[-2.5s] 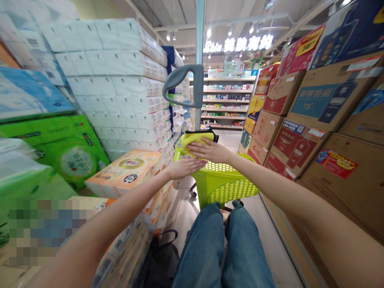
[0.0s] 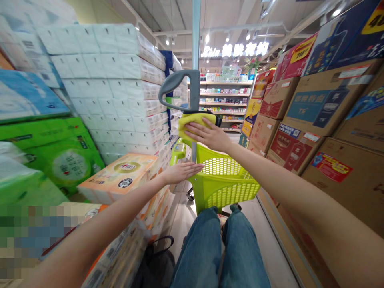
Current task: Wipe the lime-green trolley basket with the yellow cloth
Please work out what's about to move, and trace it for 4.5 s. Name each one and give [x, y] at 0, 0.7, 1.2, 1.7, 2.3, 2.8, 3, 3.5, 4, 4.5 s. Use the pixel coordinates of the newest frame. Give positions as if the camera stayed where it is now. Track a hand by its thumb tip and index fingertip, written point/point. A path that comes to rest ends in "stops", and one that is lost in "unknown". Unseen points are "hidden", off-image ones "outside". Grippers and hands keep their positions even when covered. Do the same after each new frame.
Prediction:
yellow cloth with black trim: [196, 125] [196, 136] [197, 123] [197, 118] [196, 118] [196, 130] [196, 124] [197, 117] [197, 124] [197, 135]
right hand: [200, 138]/[185, 132] [199, 150]/[187, 146] [200, 138]/[187, 132] [201, 132]/[186, 127] [200, 132]/[186, 126] [200, 143]/[185, 140] [200, 139]/[184, 134] [201, 132]/[185, 128] [200, 139]/[185, 135] [202, 148]/[188, 146]

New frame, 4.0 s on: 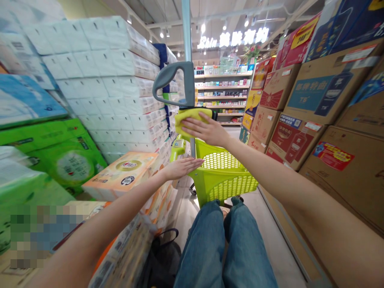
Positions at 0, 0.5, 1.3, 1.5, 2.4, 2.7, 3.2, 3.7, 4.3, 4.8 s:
yellow cloth with black trim: [193, 119] [194, 130] [194, 115] [194, 143] [193, 125] [193, 138] [194, 121] [194, 116] stops
right hand: [197, 134]/[182, 130] [200, 143]/[186, 142] [198, 131]/[182, 125] [197, 156]/[185, 152] [199, 138]/[183, 135] [197, 151]/[184, 149] [198, 137]/[183, 132] [198, 131]/[182, 125] [200, 132]/[185, 125] [199, 132]/[185, 127]

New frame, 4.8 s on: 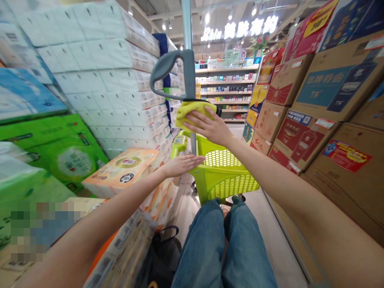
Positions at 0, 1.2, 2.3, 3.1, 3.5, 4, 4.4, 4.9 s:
yellow cloth with black trim: [194, 113] [194, 106] [222, 172] [235, 174] [226, 176] [213, 180] [210, 180] [190, 179]
lime-green trolley basket: [216, 167] [216, 167] [217, 166] [217, 168] [211, 169] [196, 174] [193, 173] [193, 170]
left hand: [190, 165]/[204, 163] [190, 165]/[205, 163] [190, 167]/[204, 166] [193, 184]/[202, 165] [187, 183]/[194, 167] [175, 190]/[179, 174] stops
right hand: [200, 128]/[184, 123] [199, 123]/[180, 117] [218, 174]/[204, 160] [231, 184]/[223, 168] [221, 187]/[216, 168] [210, 188]/[203, 175] [213, 193]/[205, 174] [188, 193]/[183, 173]

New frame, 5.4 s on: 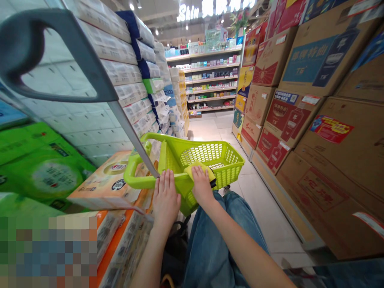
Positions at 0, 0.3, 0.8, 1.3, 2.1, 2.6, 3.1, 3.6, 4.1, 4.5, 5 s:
yellow cloth with black trim: [200, 173] [194, 172] [207, 173] [210, 172] [209, 172] [186, 175] [215, 171] [190, 174] [204, 174] [200, 172] [188, 175]
right hand: [197, 184]/[191, 168] [196, 186]/[187, 169] [202, 183]/[197, 168] [212, 182]/[202, 167] [211, 184]/[201, 167] [183, 188]/[175, 171] [215, 183]/[206, 167] [189, 188]/[180, 171] [200, 184]/[192, 168] [203, 186]/[192, 169] [189, 187]/[179, 171]

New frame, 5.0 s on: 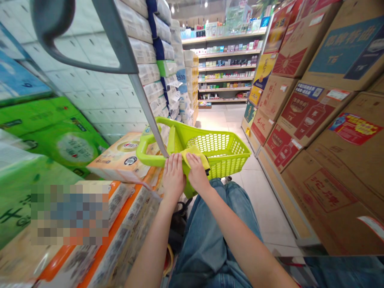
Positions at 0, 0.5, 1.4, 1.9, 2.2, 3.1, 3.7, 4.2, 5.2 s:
yellow cloth with black trim: [194, 159] [194, 160] [194, 161] [211, 161] [193, 161] [196, 160] [203, 160] [217, 161] [211, 161]
right hand: [194, 170]/[187, 155] [193, 169]/[185, 155] [193, 171]/[187, 153] [207, 172]/[206, 153] [192, 173]/[187, 154] [196, 173]/[189, 154] [201, 173]/[197, 153] [217, 172]/[211, 154] [208, 172]/[205, 152]

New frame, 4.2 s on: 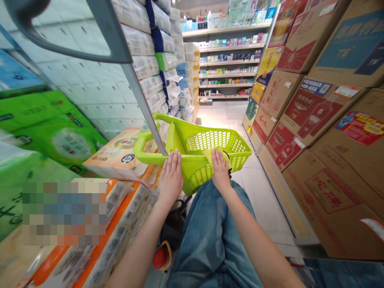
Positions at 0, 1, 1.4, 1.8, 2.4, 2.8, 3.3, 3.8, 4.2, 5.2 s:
yellow cloth with black trim: [217, 159] [211, 159] [196, 158] [214, 159] [219, 159] [192, 158] [214, 158] [197, 158] [216, 159] [211, 158]
right hand: [218, 171]/[212, 152] [208, 170]/[205, 150] [196, 171]/[190, 152] [210, 171]/[208, 151] [218, 171]/[213, 152] [190, 171]/[183, 152] [213, 171]/[208, 151] [198, 171]/[190, 152] [216, 170]/[210, 151] [206, 169]/[204, 151]

